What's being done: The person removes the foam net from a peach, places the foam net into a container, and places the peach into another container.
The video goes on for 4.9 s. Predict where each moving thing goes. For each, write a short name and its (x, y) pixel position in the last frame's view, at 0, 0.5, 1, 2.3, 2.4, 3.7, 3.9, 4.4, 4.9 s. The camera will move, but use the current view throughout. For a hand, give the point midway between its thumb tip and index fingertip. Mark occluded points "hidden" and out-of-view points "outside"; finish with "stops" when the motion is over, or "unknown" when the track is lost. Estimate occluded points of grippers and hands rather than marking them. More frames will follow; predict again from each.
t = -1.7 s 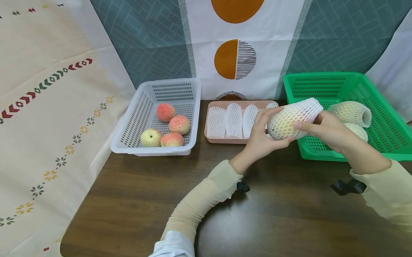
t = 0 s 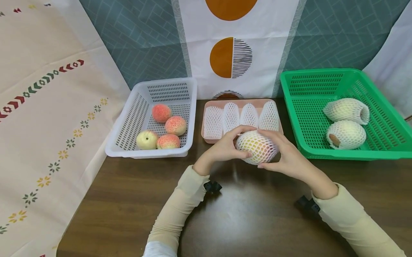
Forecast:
yellow peach with red blush: (256, 148) (257, 148) (262, 147) (274, 139) (274, 138) (271, 136) (271, 136) (268, 137) (266, 138)
white foam net: (257, 147) (259, 148) (262, 147) (275, 139) (275, 139) (273, 136) stops
left hand: (252, 142) (253, 142) (255, 141) (245, 135) (247, 137) (252, 138) stops
right hand: (257, 149) (257, 148) (262, 147) (276, 138) stops

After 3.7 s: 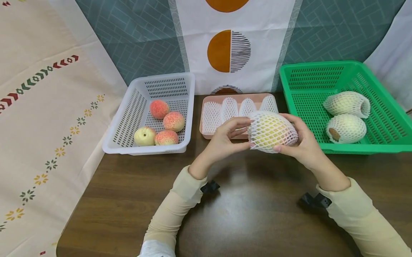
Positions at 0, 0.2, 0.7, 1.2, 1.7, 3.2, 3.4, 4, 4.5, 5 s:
yellow peach with red blush: (270, 131) (270, 132) (267, 133) (264, 133) (261, 132) (257, 128) (254, 130) (249, 135) (239, 138) (222, 134)
white foam net: (272, 131) (272, 132) (271, 133) (270, 133) (268, 132) (266, 127) (266, 129) (265, 129) (265, 126) (267, 118)
left hand: (250, 134) (251, 133) (253, 135) (253, 135) (251, 133) (246, 130) (244, 132) (240, 137) (231, 140) (214, 136)
right hand: (275, 131) (274, 132) (273, 130) (274, 131) (276, 128) (277, 129) (280, 129) (282, 127) (282, 122) (284, 112)

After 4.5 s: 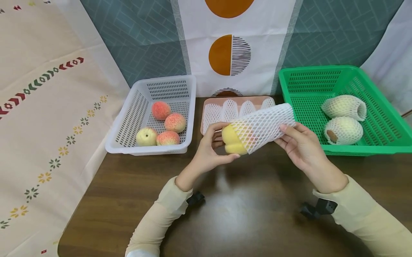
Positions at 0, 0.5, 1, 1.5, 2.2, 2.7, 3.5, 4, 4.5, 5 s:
yellow peach with red blush: (239, 138) (223, 134) (201, 126) (174, 112) (149, 100) (146, 104) (150, 111) (150, 114) (153, 116) (154, 118)
white foam net: (264, 127) (267, 118) (263, 107) (247, 103) (230, 100) (225, 104) (221, 111) (219, 114) stops
left hand: (231, 140) (215, 136) (193, 129) (167, 113) (141, 97) (140, 100) (145, 109) (146, 111) (150, 114) (151, 116)
right hand: (280, 123) (283, 113) (278, 99) (262, 89) (240, 85) (233, 89) (226, 97) (225, 101) (223, 103) (221, 106)

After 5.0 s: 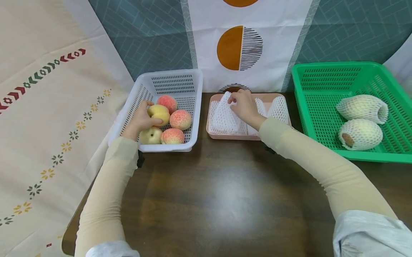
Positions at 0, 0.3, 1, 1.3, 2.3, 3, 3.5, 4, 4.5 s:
left hand: (155, 112) (157, 115) (158, 115) (155, 114) (153, 99) (187, 89) (219, 91) (248, 101) (281, 112)
right hand: (228, 104) (225, 110) (226, 118) (225, 114) (234, 98) (271, 82) (304, 71) (327, 72) (346, 74)

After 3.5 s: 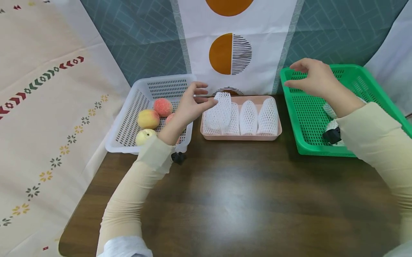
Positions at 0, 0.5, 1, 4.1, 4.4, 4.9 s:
left hand: (210, 93) (237, 102) (269, 112) (296, 133) stops
right hand: (289, 73) (310, 75) (328, 76) (333, 104) (332, 103) (328, 100)

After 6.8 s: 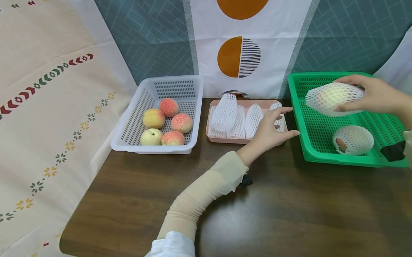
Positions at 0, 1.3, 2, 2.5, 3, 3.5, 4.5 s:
pale peach in white foam net: (334, 99) (306, 123) (286, 131) (271, 137) (262, 141) (254, 146) (252, 147)
left hand: (295, 120) (294, 124) (277, 134) (262, 139) (253, 142) (246, 145) (244, 144)
right hand: (334, 94) (306, 118) (290, 121) (278, 132) (268, 140) (259, 147) (254, 148)

